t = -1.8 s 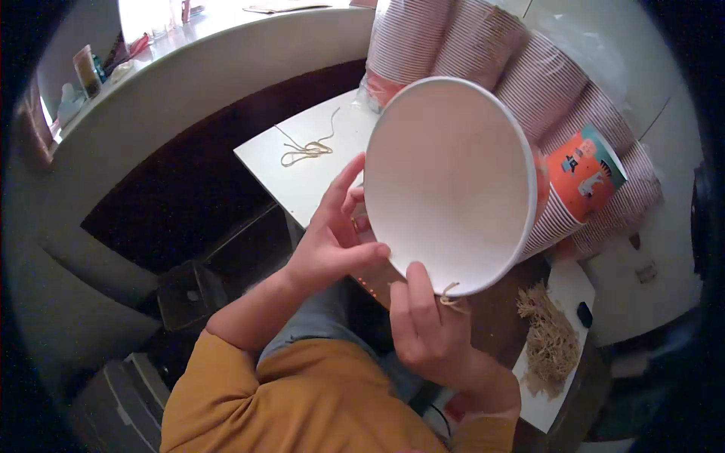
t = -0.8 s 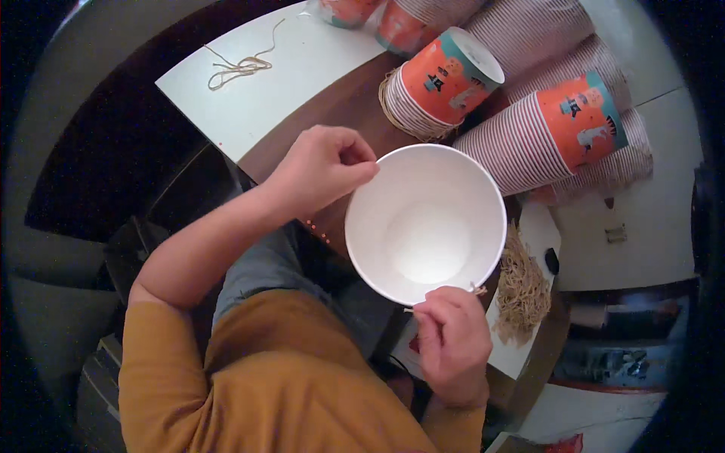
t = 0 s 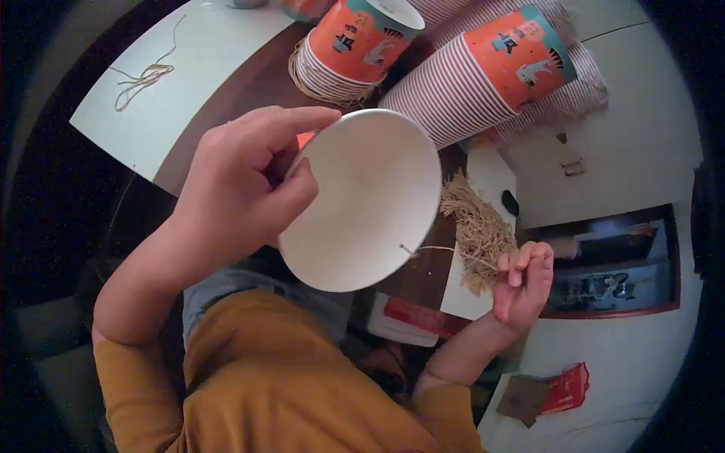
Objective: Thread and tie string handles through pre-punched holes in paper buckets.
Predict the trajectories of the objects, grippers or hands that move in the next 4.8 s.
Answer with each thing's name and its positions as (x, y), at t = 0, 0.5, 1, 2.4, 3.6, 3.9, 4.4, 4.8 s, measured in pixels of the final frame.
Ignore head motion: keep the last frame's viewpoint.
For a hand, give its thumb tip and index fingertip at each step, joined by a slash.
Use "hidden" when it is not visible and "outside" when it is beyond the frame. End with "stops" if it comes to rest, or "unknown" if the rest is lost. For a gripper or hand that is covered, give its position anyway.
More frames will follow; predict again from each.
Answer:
orange paper bucket: (362, 202) (435, 188) (438, 215) (405, 168) (398, 179) (398, 190) (389, 223) (380, 243)
piece of twine: (447, 250) (459, 267) hidden hidden hidden hidden (483, 245) (338, 212)
left hand: (302, 167)/(327, 119) (351, 168)/(397, 120) (377, 220)/(376, 203) (323, 127)/(325, 123) (311, 131)/(308, 134) (312, 150)/(302, 113) (326, 199)/(327, 177) (327, 219)/(322, 188)
right hand: (538, 255)/(533, 252) (470, 244)/(475, 216) (501, 250)/(506, 226) (443, 223)/(475, 182) (436, 232)/(472, 195) (458, 232)/(479, 195) (499, 227)/(461, 198) (361, 212)/(350, 203)

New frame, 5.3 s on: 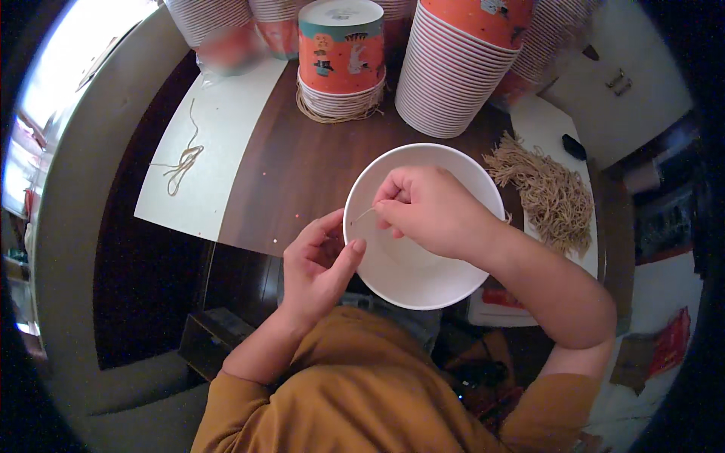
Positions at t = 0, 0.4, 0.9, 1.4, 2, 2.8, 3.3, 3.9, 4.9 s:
orange paper bucket: (419, 247) (417, 246) (425, 213) (425, 207) (436, 232) (446, 200) (439, 206) (368, 155) (355, 151)
piece of twine: (365, 214) (368, 214) (367, 221) (363, 235) (374, 227) (386, 205) (393, 258) (357, 216) (351, 209)
left hand: (360, 242)/(350, 210) (367, 243)/(349, 205) (373, 246)/(354, 205) (353, 246)/(350, 244) (372, 226)/(383, 215) (377, 222)/(385, 222) (377, 256)/(380, 247) (352, 224)/(351, 215) (347, 228)/(342, 216)
right hand: (382, 207)/(385, 209) (386, 209)/(387, 212) (377, 215)/(380, 219) (399, 227)/(400, 222) (382, 224)/(384, 214) (406, 235)/(402, 224) (403, 280)/(408, 273) (369, 227)/(361, 215) (363, 217)/(349, 209)

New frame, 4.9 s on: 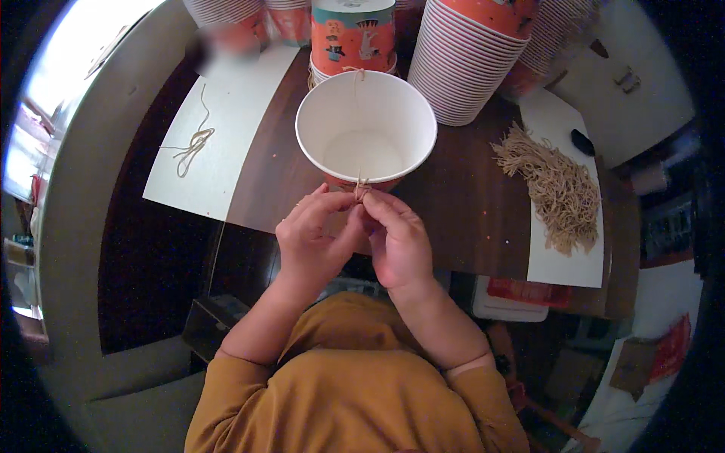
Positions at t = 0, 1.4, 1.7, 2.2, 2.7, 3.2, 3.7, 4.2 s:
orange paper bucket: (366, 131) (356, 122) (361, 122) (365, 135) (334, 105) outside (354, 32) (355, 27)
orange paper bucket: (489, 14) (489, 14) (489, 14) (489, 14) (489, 14) (489, 14) (489, 14) outside
piece of twine: (360, 188) (352, 188) (352, 190) (318, 206) hidden hidden hidden hidden
left hand: (356, 207)/(351, 195) (332, 194)/(327, 193) (348, 211)/(345, 204) (295, 225)/(300, 227) (249, 131)/(288, 123) (333, 13)/outside (338, 68)/(298, 31) (489, 38)/outside
right hand: (372, 197)/(358, 188) (377, 188)/(387, 185) (367, 206)/(366, 188) (382, 205)/(385, 171) (409, 102)/(397, 52) (361, 14)/outside (439, 4)/outside outside

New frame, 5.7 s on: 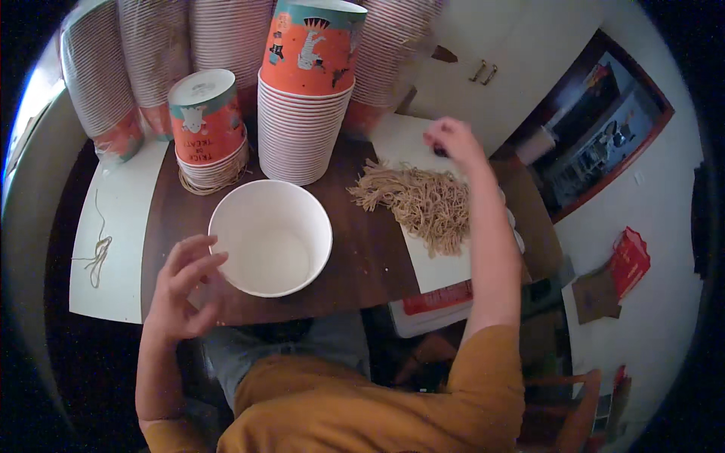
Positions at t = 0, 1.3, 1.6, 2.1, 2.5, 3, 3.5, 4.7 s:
orange paper bucket: (272, 238) (272, 238) (272, 238) (272, 238) (272, 238) (278, 259) (281, 263) (276, 224)
piece of twine: hidden (340, 123) (330, 171) (259, 222) (273, 262) (283, 304) (284, 315) (274, 274)
left hand: (215, 287)/(222, 258) (327, 191)/(313, 182) (295, 227)/(278, 246) (258, 223)/(261, 250) (245, 305)/(245, 274) (249, 343)/(255, 323) (252, 343)/(258, 325) (256, 290)/(237, 272)
right hand: (428, 131)/(428, 135) (374, 74)/(374, 89) (350, 131)/(351, 116) (253, 237)/(234, 206) (278, 256)/(274, 252) (280, 312)/(283, 307) (286, 315)/(286, 310) (291, 280)/(288, 269)

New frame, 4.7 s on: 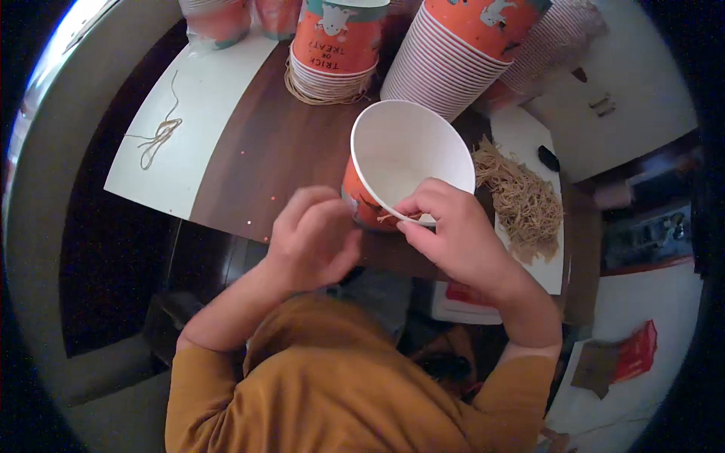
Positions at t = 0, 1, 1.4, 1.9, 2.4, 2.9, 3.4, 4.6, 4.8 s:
orange paper bucket: (406, 164) (412, 153) (405, 160) (400, 161) (378, 149) (327, 130) (324, 127) (308, 126) (299, 134)
piece of twine: (386, 216) (400, 219) (382, 236) (377, 228) (348, 220) (329, 204) (326, 200) (331, 205) (334, 204)
left hand: (361, 227)/(354, 202) (385, 226)/(401, 207) (368, 239)/(390, 219) (359, 233)/(367, 226) (344, 214)/(338, 207) (323, 200)/(316, 196) (310, 202)/(309, 193) (314, 223)/(314, 216) (312, 227)/(313, 219)
right hand: (404, 230)/(402, 217) (395, 240)/(401, 223) (417, 237)/(420, 206) (393, 246)/(394, 230) (370, 220)/(375, 211) (337, 201)/(326, 197) (337, 192)/(326, 184) (345, 178)/(334, 185) (349, 178)/(348, 174)

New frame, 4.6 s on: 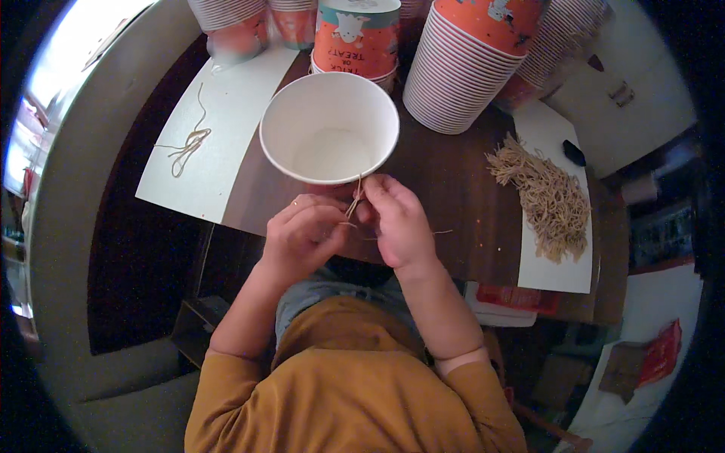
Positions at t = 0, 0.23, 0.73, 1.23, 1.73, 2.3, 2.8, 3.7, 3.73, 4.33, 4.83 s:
orange paper bucket: (330, 131) (321, 139) (314, 142) (358, 139) (366, 138) (376, 153) (403, 153) (396, 154) (396, 154) (403, 157) (370, 177)
piece of twine: (355, 206) (357, 204) (340, 223) (332, 206) (416, 219) (428, 213) (398, 208) (429, 196) (433, 195) (455, 177) (415, 225)
left hand: (339, 224)/(338, 216) (337, 227)/(337, 219) (326, 251)/(324, 248) (204, 215)/(218, 210) (415, 242)/(411, 223) (417, 247)/(428, 238) (316, 256)/(326, 268) (357, 240)/(356, 274) (357, 242)/(358, 275) (345, 129)/(338, 128) (334, 125)/(336, 117)
right hand: (368, 179)/(358, 186) (372, 179)/(371, 176) (347, 208)/(345, 196) (421, 178)/(416, 169) (423, 188)/(426, 182) (451, 179)/(447, 175) (502, 155)/(499, 153) (365, 258)/(355, 232) (368, 253)/(358, 233) (428, 113)/(430, 107) (402, 127)/(405, 127)

